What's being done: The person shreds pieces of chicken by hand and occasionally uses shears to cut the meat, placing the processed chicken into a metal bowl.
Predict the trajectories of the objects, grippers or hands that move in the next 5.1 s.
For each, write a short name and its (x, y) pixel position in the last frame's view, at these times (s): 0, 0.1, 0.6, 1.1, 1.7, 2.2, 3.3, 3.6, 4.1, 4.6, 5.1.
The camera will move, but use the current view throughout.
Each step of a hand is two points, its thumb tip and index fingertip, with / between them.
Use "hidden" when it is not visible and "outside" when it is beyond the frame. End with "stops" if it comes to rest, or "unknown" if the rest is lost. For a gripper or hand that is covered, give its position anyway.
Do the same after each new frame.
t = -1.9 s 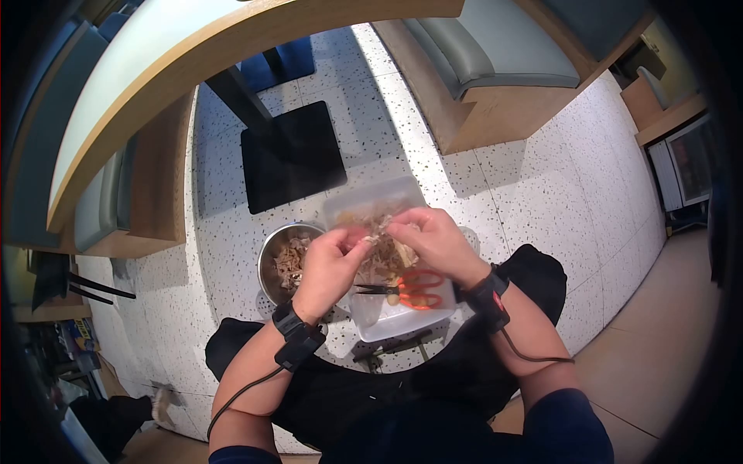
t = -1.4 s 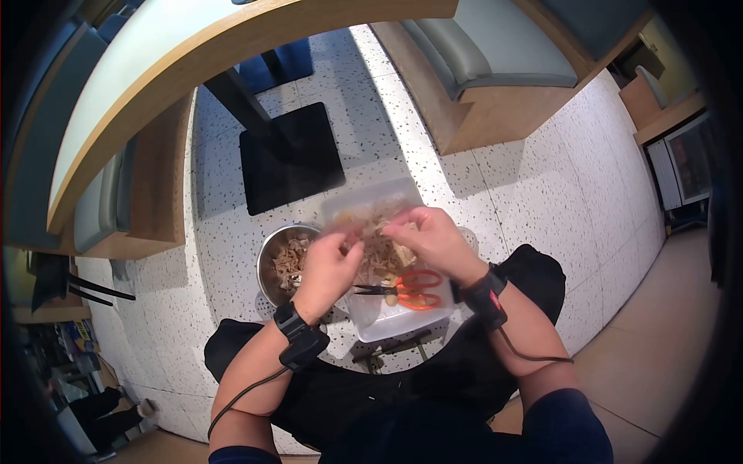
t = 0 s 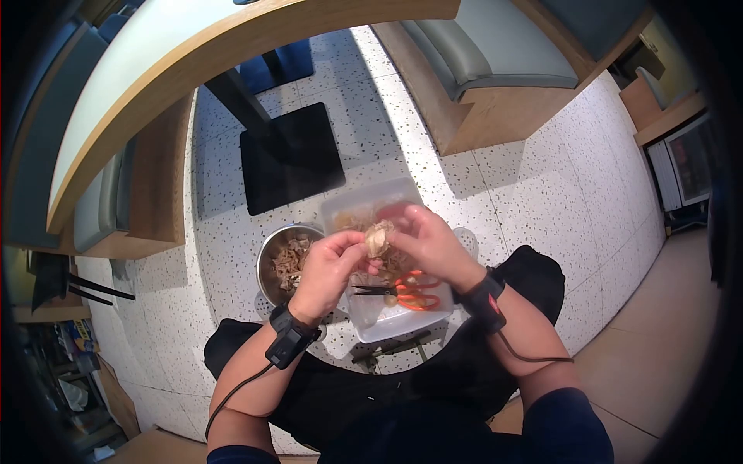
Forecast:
pale chicken piece with skin: (376, 240) (374, 238) (369, 238) (380, 242) (374, 241) (360, 237) (359, 241) (360, 242) (349, 243) (344, 255) (349, 257)
thin chicken bone: hidden hidden hidden hidden hidden hidden hidden hidden (366, 241) (391, 210) (249, 294)
left hand: (367, 246)/(376, 241) (367, 246)/(376, 241) (367, 246)/(372, 242) (377, 259)/(371, 260) (357, 245)/(363, 243) (370, 245)/(372, 224) (369, 249)/(363, 230) (368, 248)/(362, 230) (368, 249)/(366, 233) (366, 259)/(366, 246) (357, 302)/(361, 285)
right hand: (389, 238)/(378, 219) (387, 237)/(378, 215) (374, 248)/(382, 233) (393, 245)/(395, 235) (396, 235)/(404, 229) (378, 251)/(382, 240) (383, 243)/(388, 237) (391, 237)/(391, 234) (375, 246)/(377, 238) (403, 208)/(403, 208) (256, 281)/(258, 272)

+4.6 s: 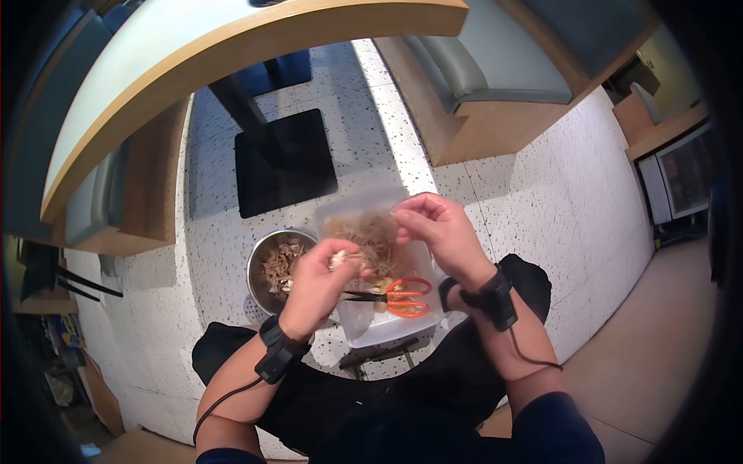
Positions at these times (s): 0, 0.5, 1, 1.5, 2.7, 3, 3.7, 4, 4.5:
pale chicken piece with skin: (339, 259) (344, 261) (349, 264) (354, 266) (378, 250) (376, 261) (357, 250) (365, 254) (370, 272)
thin chicken bone: (387, 217) (241, 295) hidden hidden hidden hidden hidden hidden hidden
left hand: (360, 264)/(360, 251) (350, 306)/(354, 289) (331, 306)/(332, 287) (353, 276)/(361, 258) (375, 266)/(370, 248) (373, 274)/(368, 265) (348, 254)/(360, 256) (362, 260)/(370, 268) (371, 279)/(365, 287)
right hand: (399, 215)/(398, 215) (249, 282)/(251, 273) (247, 255)/(249, 247) (368, 279)/(368, 259) (380, 259)/(380, 252) (384, 268)/(386, 261) (389, 260)/(384, 239) (379, 266)/(376, 248) (378, 287)/(386, 278)

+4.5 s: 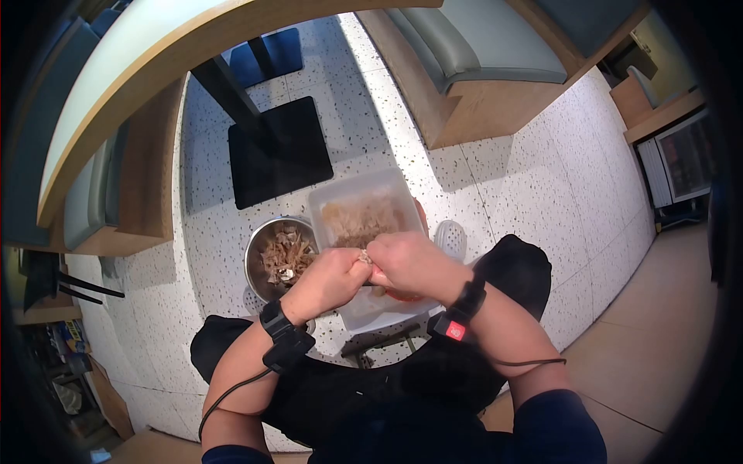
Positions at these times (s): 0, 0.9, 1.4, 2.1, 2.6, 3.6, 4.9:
orange-handled shears: (395, 293) (395, 293) (395, 293) (395, 293) (395, 293) (395, 293) (390, 276)
pale chicken piece with skin: (365, 255) (345, 247) (361, 245) (347, 247) (359, 243) (353, 241) (335, 243)
left hand: (365, 262)/(360, 271) (340, 249)/(350, 257) (360, 254)/(366, 267) (351, 260)/(351, 266) (361, 257)/(355, 257) (351, 252)/(346, 253) (339, 246)/(336, 248)
right hand: (373, 271)/(381, 261) (367, 252)/(366, 232) (367, 257)/(380, 249) (387, 239)/(381, 227) (366, 253)/(372, 246) (370, 255)/(380, 248) (370, 290)/(394, 288)

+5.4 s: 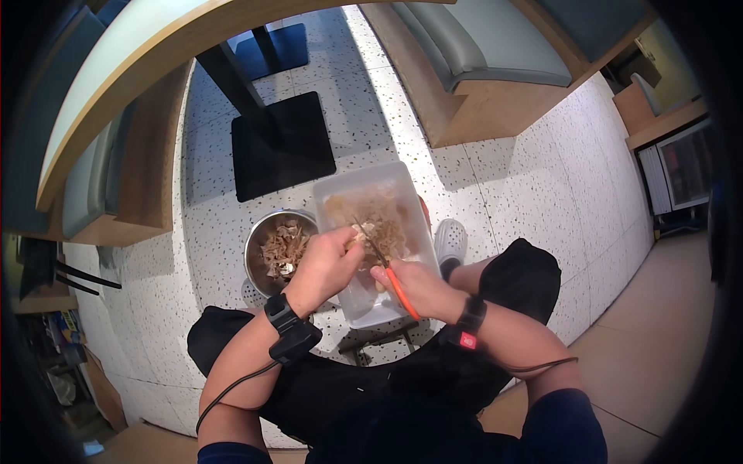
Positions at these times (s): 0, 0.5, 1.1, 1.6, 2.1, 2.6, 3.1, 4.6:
orange-handled shears: (388, 269) (391, 269) (394, 271) (401, 263) (394, 269) (403, 260) (394, 267) (390, 266)
right hand: (372, 274)/(395, 283) (375, 275)/(392, 283) (376, 279)/(397, 284) (383, 268)/(390, 284) (376, 278)/(397, 283) (382, 262)/(395, 284) (375, 285)/(402, 268) (372, 279)/(398, 280)

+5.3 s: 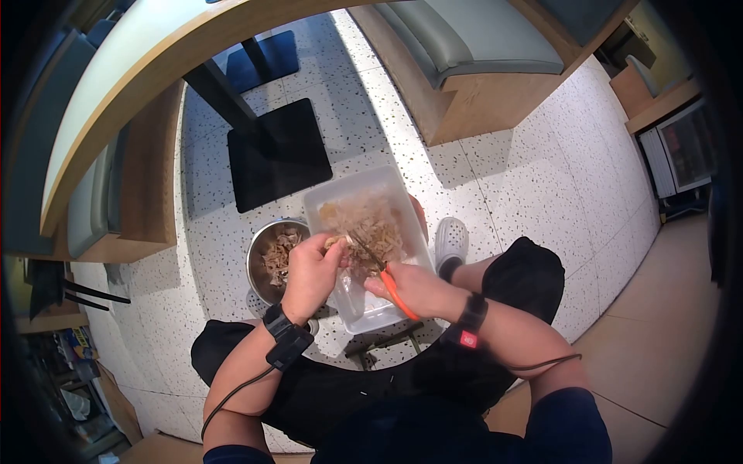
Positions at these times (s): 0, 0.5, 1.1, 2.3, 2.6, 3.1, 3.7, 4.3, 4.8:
orange-handled shears: (383, 271) (382, 273) (393, 258) (384, 272) stops
left hand: (343, 242)/(346, 241) (354, 248)/(362, 250) (346, 247)/(355, 252) (349, 243)/(351, 236) (343, 239)/(343, 237) (344, 242)/(343, 241) (328, 234)/(331, 227) (347, 244)/(347, 241) (340, 241)/(342, 238)
right hand: (367, 284)/(395, 286) (368, 283)/(394, 282) (377, 257)/(387, 286) (367, 278)/(383, 294) (368, 278)/(387, 292) (368, 274)/(382, 301) (367, 273)/(374, 297) (366, 279)/(384, 292) (368, 279)/(387, 297)

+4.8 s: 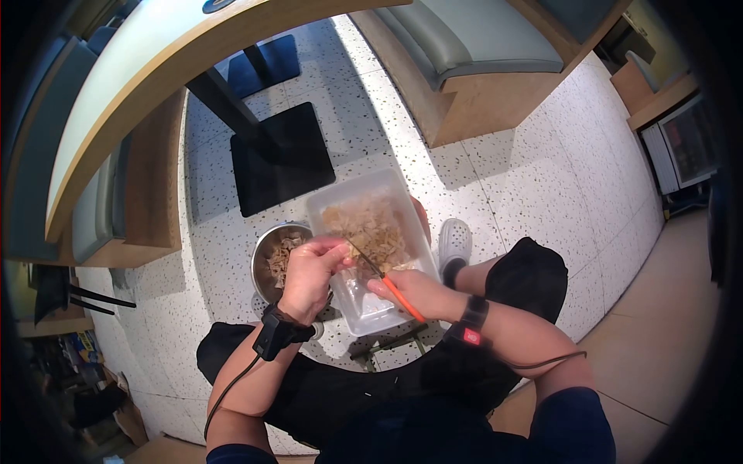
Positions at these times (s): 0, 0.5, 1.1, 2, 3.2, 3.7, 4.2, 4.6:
orange-handled shears: (385, 278) (386, 277) (385, 278) (383, 279) (420, 236) (434, 232) (396, 266) (384, 267)
yellowish chicken skin piece: hidden hidden hidden hidden (408, 281) (380, 260) (345, 235) (355, 240)
left hand: (342, 245)/(344, 241) (344, 246)/(343, 246) (346, 249)/(343, 245) (349, 247)/(346, 241) (378, 279)/(382, 270) (406, 292)/(408, 287) (327, 229)/(331, 225) (347, 239)/(348, 235)
right hand: (370, 281)/(390, 299) (371, 279)/(393, 301) (369, 281)/(393, 299) (366, 289)/(388, 294) (407, 230)/(420, 272) (419, 229)/(426, 267) (379, 273)/(401, 297) (366, 277)/(388, 288)

